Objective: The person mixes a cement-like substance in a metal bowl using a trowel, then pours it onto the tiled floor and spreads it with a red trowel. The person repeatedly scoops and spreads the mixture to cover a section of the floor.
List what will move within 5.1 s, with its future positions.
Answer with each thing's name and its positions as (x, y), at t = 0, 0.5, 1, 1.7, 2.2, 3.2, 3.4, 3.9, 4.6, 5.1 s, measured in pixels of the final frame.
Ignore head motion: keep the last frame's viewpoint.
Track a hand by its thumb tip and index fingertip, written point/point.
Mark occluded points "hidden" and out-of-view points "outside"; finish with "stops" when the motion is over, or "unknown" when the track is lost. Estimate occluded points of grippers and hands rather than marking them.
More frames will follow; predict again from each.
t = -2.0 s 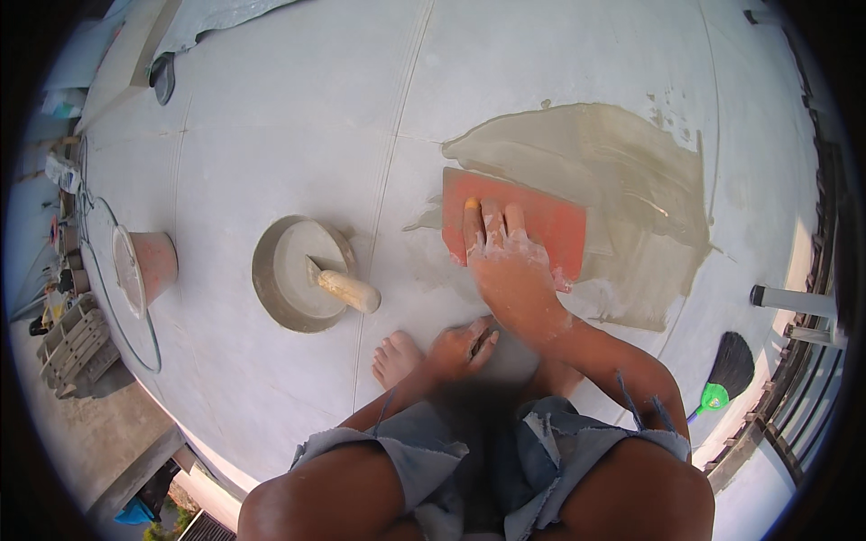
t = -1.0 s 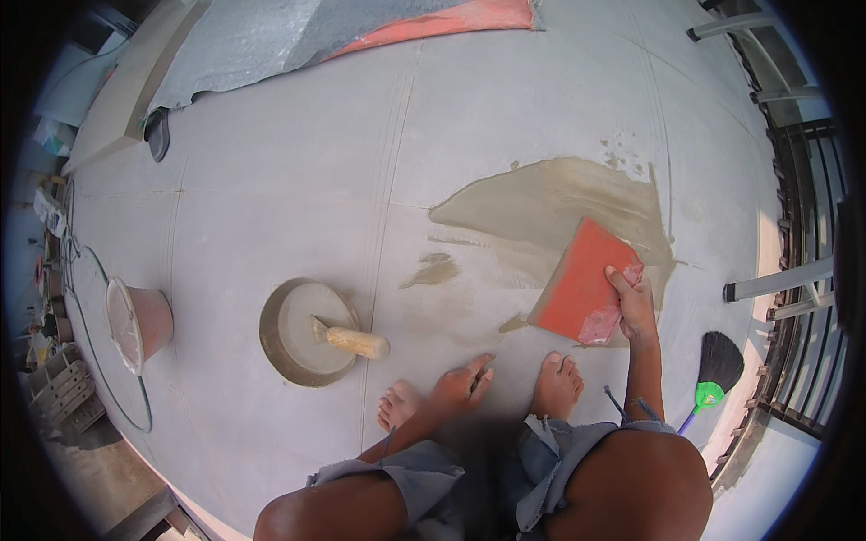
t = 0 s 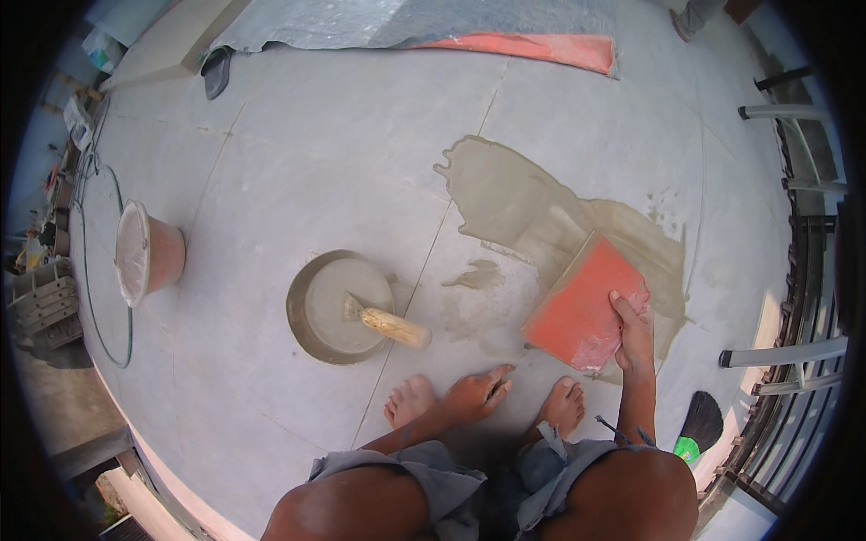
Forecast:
red plastic spreader: (586, 304) (668, 396) (626, 337) (544, 244) (537, 205) (508, 162) (541, 189) (532, 171) (535, 113) (466, 113)
small dark stick-like tool: (494, 388) (487, 390) (484, 386) (445, 401) (436, 399) (431, 395) stops
left hand: (507, 387)/(509, 367) (501, 391)/(507, 373) (498, 385)/(501, 367) (457, 396)/(458, 378) (445, 397)/(439, 378) (440, 392)/(432, 374) (444, 391)/(436, 373) (437, 392)/(427, 375) (444, 384)/(436, 366) (442, 383)/(434, 367)
right hand: (616, 292)/(617, 276) (674, 402)/(685, 393) (676, 430)/(683, 421) (569, 226)/(577, 213) (558, 180)/(565, 167) (524, 134)/(524, 120) (561, 161)/(560, 144) (554, 143)/(555, 130) (525, 86)/(522, 78) (488, 113)/(470, 107)

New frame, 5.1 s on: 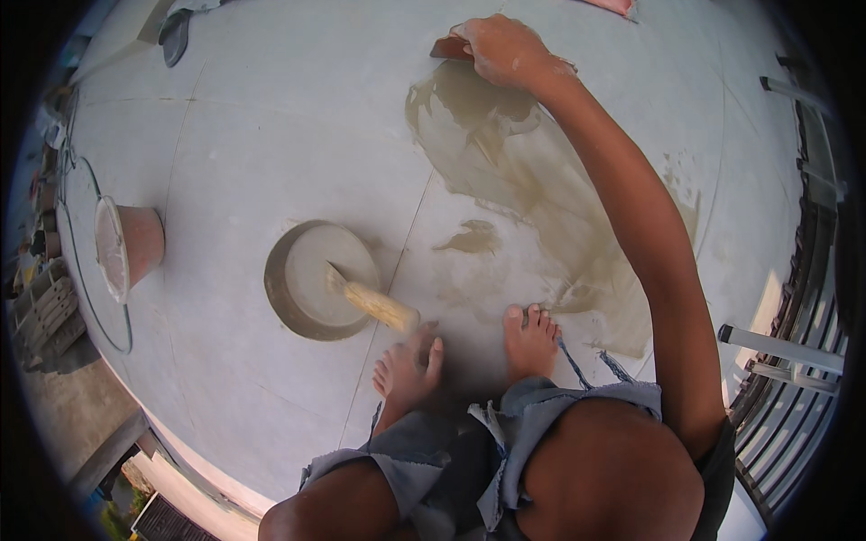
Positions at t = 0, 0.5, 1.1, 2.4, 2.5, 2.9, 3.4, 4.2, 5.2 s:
red plastic spreader: (457, 50) (433, 106) (428, 157) (528, 214) (536, 204) (538, 222) (477, 253) (646, 372) (619, 325)
round metal bowl of cement: (322, 280) (322, 280) (320, 279) (305, 284) stops
wooden-handled trowel: (372, 300) (372, 300) (372, 300) (336, 333) stops
small dark stick-like tool: (424, 352) hidden hidden hidden hidden hidden (402, 350) (387, 357) (388, 357)
left hand: (436, 346)/(427, 327) (421, 340)/(417, 329) (352, 328)/(370, 318) (313, 360)/(336, 343) (338, 372)/(361, 359) (428, 356)/(420, 345) (412, 337)/(414, 332) (398, 342)/(403, 335) (396, 340)/(402, 334)
right hand: (485, 50)/(462, 43) (454, 119)/(433, 113) (465, 175)/(435, 154) (543, 172)/(543, 149) (551, 168)/(552, 145) (556, 191)/(560, 166) (481, 230)/(490, 197) (669, 378)/(674, 375) (643, 340)/(651, 347)

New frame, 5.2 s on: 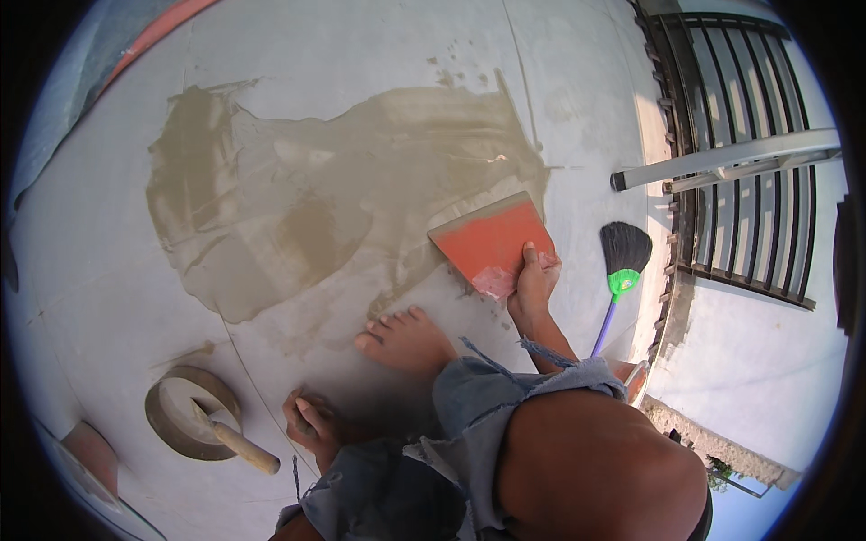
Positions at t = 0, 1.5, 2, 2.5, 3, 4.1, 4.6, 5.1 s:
red plastic spreader: (492, 243) (559, 221) (556, 198) (514, 177) (432, 199) (464, 251) (495, 214) (492, 203)
right hand: (527, 243)/(542, 243) (582, 198)/(598, 184) (584, 193)/(578, 189) (567, 183)/(560, 187) (489, 189)/(484, 189) (486, 258)/(472, 257) (515, 227)/(503, 227) (513, 216)/(501, 215)

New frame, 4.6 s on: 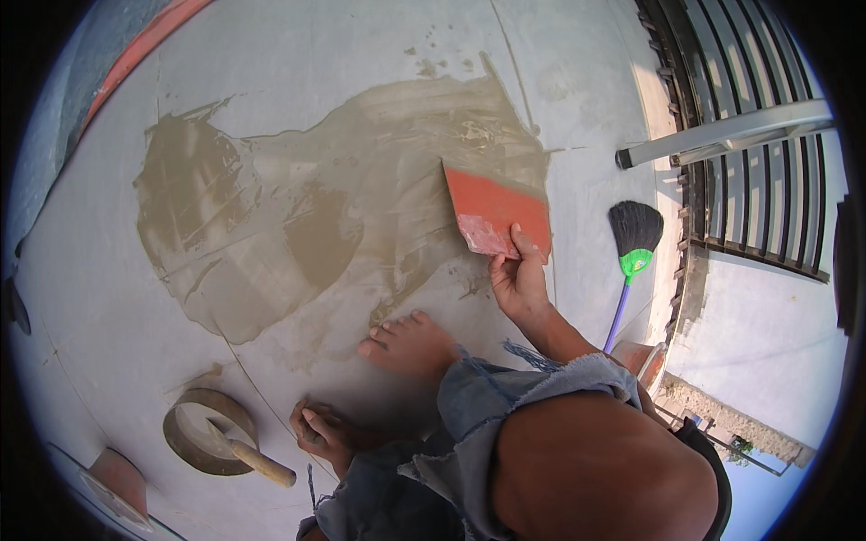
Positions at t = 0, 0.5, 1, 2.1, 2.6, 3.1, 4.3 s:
red plastic spreader: (497, 211) (493, 199) (495, 203) (503, 213) (501, 212) (561, 152) (499, 106)
right hand: (519, 224)/(506, 223) (516, 211)/(503, 211) (523, 213)/(512, 209) (533, 215)/(527, 207) (530, 212)/(523, 200) (583, 145)/(581, 125) (507, 87)/(516, 50)

